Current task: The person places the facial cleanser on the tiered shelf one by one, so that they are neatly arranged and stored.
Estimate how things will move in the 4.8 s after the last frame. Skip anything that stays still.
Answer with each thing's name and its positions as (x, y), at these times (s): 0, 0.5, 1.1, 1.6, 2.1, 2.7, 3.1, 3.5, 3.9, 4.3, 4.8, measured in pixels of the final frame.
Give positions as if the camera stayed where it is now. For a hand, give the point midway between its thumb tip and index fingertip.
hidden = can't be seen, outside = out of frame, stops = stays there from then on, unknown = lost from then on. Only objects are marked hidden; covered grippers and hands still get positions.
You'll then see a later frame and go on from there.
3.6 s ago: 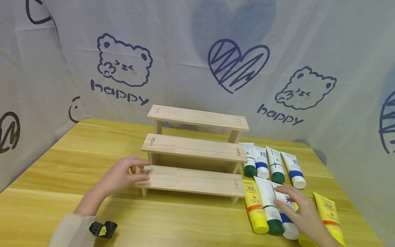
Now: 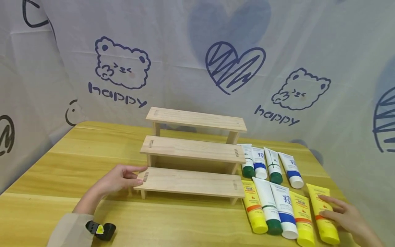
yellow facial cleanser tube: (323, 213) (320, 203) (307, 187) (288, 172) (273, 158) (247, 140) (231, 129) (222, 112) (216, 100) (206, 97) (204, 96)
right hand: (308, 197) (308, 185) (297, 172) (285, 159) (272, 148) (248, 134) (233, 126) (223, 111) (214, 101) (207, 96) (205, 109)

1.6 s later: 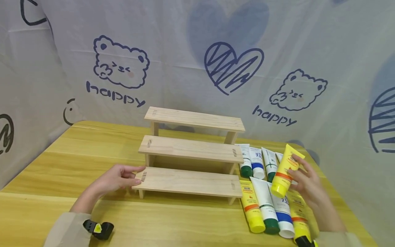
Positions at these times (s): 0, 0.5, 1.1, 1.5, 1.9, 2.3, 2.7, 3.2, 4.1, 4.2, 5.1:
yellow facial cleanser tube: (286, 172) (271, 158) (245, 140) (229, 129) (221, 112) (214, 100) (205, 97) (203, 96) (173, 92) (172, 92) (170, 91)
right hand: (283, 159) (270, 148) (246, 134) (232, 126) (221, 111) (213, 101) (206, 96) (204, 109) (177, 109) (175, 110) (185, 114)

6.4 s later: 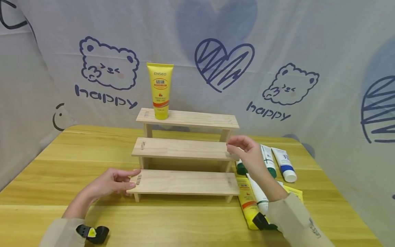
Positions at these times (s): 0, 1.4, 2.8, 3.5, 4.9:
yellow facial cleanser tube: (296, 197) (296, 197) (301, 214) (305, 204) (276, 158)
right hand: (226, 142) (279, 171) (285, 199) (288, 190) (266, 148)

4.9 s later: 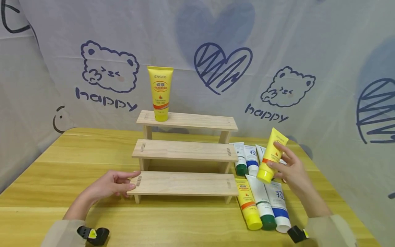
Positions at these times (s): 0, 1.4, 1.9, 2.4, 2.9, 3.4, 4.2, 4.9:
yellow facial cleanser tube: (272, 156) (229, 111) (214, 99) (199, 97) (193, 95) stops
right hand: (265, 149) (229, 110) (211, 103) (197, 105) (192, 102) (193, 102) (211, 122) (228, 139)

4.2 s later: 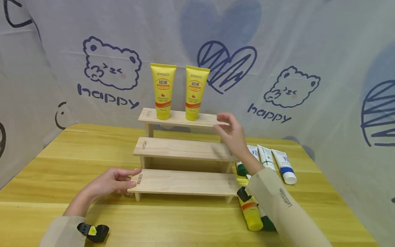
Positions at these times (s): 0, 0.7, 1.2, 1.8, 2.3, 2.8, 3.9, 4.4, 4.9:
white and blue facial cleanser tube: (284, 212) (284, 212) (284, 212) (284, 212) (284, 212) (284, 212) (284, 209) (289, 201) (290, 185)
right hand: (213, 121) (230, 139) (241, 150) (254, 166) (266, 179) (279, 190) (271, 195) (272, 187) (275, 173)

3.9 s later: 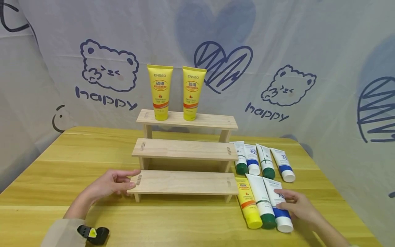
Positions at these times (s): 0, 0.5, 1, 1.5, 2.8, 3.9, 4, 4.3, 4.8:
white and blue facial cleanser tube: (278, 204) (282, 196) (284, 181) (277, 166) (251, 121) (229, 95) (227, 95) (219, 95) (217, 95)
right hand: (270, 193) (271, 185) (273, 171) (270, 157) (251, 116) (226, 97) (224, 97) (217, 98) (218, 99)

